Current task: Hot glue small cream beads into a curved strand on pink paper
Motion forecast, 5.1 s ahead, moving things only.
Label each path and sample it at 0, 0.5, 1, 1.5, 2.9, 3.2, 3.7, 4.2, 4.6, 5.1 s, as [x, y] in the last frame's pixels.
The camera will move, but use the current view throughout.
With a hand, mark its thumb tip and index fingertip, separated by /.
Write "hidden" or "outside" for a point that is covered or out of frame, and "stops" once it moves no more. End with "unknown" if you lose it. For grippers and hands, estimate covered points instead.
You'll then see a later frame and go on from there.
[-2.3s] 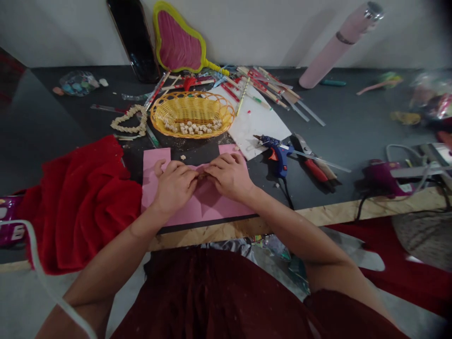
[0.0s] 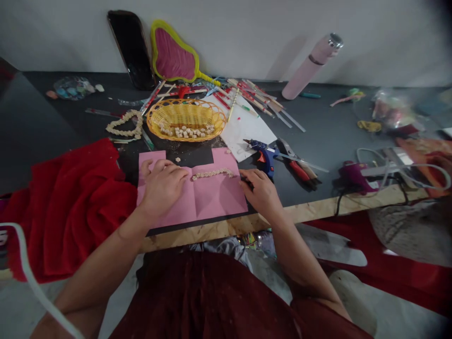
curved strand of cream beads: [213, 173] [212, 174] [211, 174] [202, 175] [202, 176] [200, 176] [201, 175] hidden hidden hidden
left hand: [184, 175]/[188, 179] [169, 168]/[172, 166] [181, 174]/[181, 175] [189, 182]/[192, 184] [190, 182]/[192, 180] [191, 182]/[190, 180] [191, 180]/[191, 181] [189, 178]/[193, 180] stops
right hand: [243, 180]/[236, 172] [219, 175]/[214, 170] [212, 177]/[208, 173] [204, 174]/[202, 175] stops

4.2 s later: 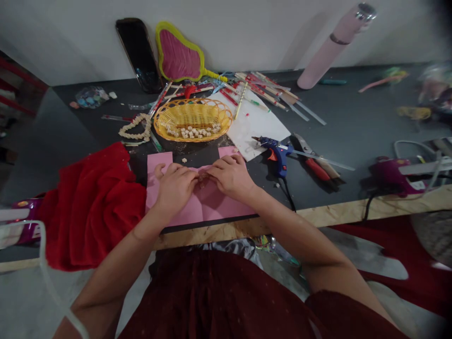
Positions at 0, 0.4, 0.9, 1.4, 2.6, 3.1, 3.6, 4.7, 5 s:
blue hot glue gun: [276, 150] [276, 150] [276, 150] [276, 150] [278, 150] [292, 148] [255, 190] [250, 196] [249, 195]
curved strand of cream beads: hidden hidden hidden [205, 177] [219, 174] stops
left hand: [195, 178]/[200, 180] [195, 176]/[201, 181] [195, 175]/[201, 181] [196, 183]/[199, 186] [199, 192]/[201, 188] [196, 192]/[199, 189] [201, 193]/[202, 189] stops
right hand: [209, 174]/[207, 174] [209, 174]/[207, 175] [210, 174]/[208, 176] [210, 174]/[208, 174] [274, 162]/[284, 161] [288, 163]/[286, 162] [254, 209]/[248, 207] [249, 215]/[245, 209] [249, 214]/[244, 211]

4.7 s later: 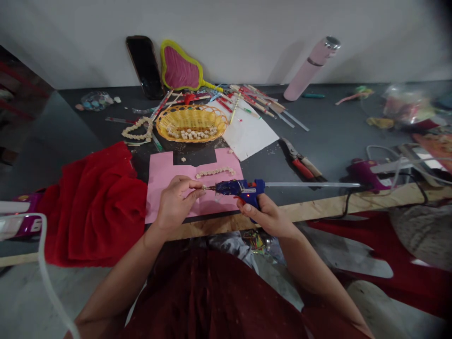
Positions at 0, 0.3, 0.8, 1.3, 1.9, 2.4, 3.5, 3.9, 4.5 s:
blue hot glue gun: [244, 190] [243, 189] [256, 165] [267, 144] stops
small cream bead: [203, 186] [204, 186] [199, 184] [198, 181] stops
left hand: [203, 188]/[203, 187] [203, 187]/[202, 186] [197, 185]/[197, 183] [196, 182]/[197, 181] [197, 179]/[196, 183] stops

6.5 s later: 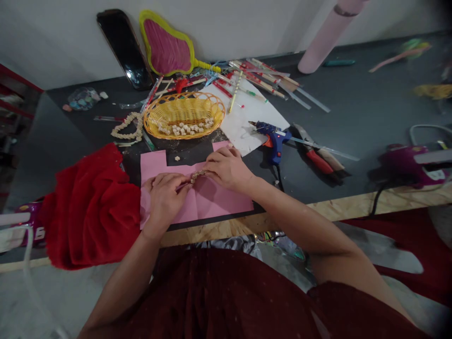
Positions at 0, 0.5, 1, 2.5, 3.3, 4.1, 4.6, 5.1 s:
right hand: [204, 172]/[204, 171] [204, 172]/[204, 171] [205, 173]/[204, 170] [243, 195]/[238, 187] [244, 186]/[236, 179] [208, 173]/[202, 171] [199, 171]/[196, 170] [200, 170]/[197, 171]

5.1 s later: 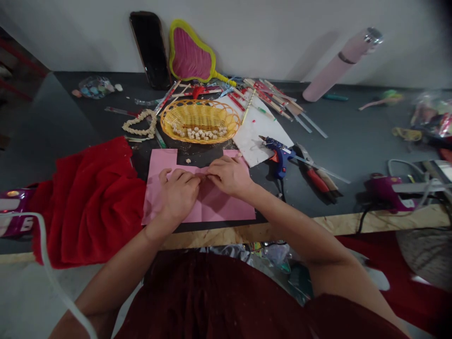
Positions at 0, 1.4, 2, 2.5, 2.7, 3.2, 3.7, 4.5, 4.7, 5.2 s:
left hand: [196, 181]/[201, 183] [195, 182]/[196, 187] [194, 183]/[197, 185] [194, 181]/[197, 186] [195, 182]/[197, 185] [195, 183]/[199, 185] [194, 183]/[197, 183] [194, 182]/[199, 183] [192, 185]/[195, 185] [183, 197]/[190, 197]
right hand: [210, 174]/[206, 175] [208, 174]/[204, 175] [208, 176]/[204, 174] [208, 176]/[203, 175] [208, 176]/[203, 176] [208, 176]/[203, 176] [207, 176]/[204, 176] [207, 176]/[204, 176] [208, 176]/[204, 174] [224, 181]/[217, 175]

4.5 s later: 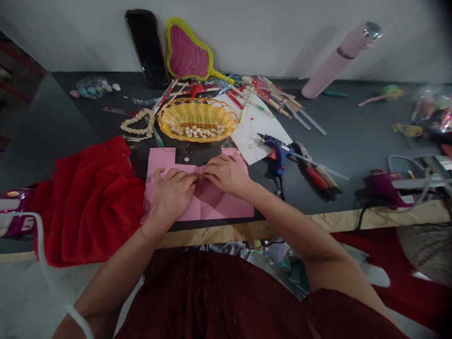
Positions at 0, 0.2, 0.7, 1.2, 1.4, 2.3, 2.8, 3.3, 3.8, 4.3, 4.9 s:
small cream bead: [186, 159] [186, 159] [186, 159] [186, 159] [186, 160] [203, 191] [203, 192] [197, 188] [194, 187] stops
left hand: [192, 181]/[198, 181] [191, 183]/[194, 183] [181, 195]/[188, 196] [173, 178]/[178, 178] [182, 161]/[184, 163] [201, 190]/[199, 190] [192, 210]/[196, 205] [195, 213]/[199, 211] [193, 212]/[198, 211] [195, 212]/[201, 208] [185, 210]/[190, 208]
right hand: [205, 174]/[202, 175] [206, 175]/[202, 173] [222, 179]/[215, 173] [227, 207]/[218, 202] [226, 209]/[218, 204] [225, 207]/[219, 202] [205, 194]/[205, 192] [202, 188]/[203, 187] [204, 190]/[203, 185] [244, 208]/[236, 200] [236, 217]/[230, 209]

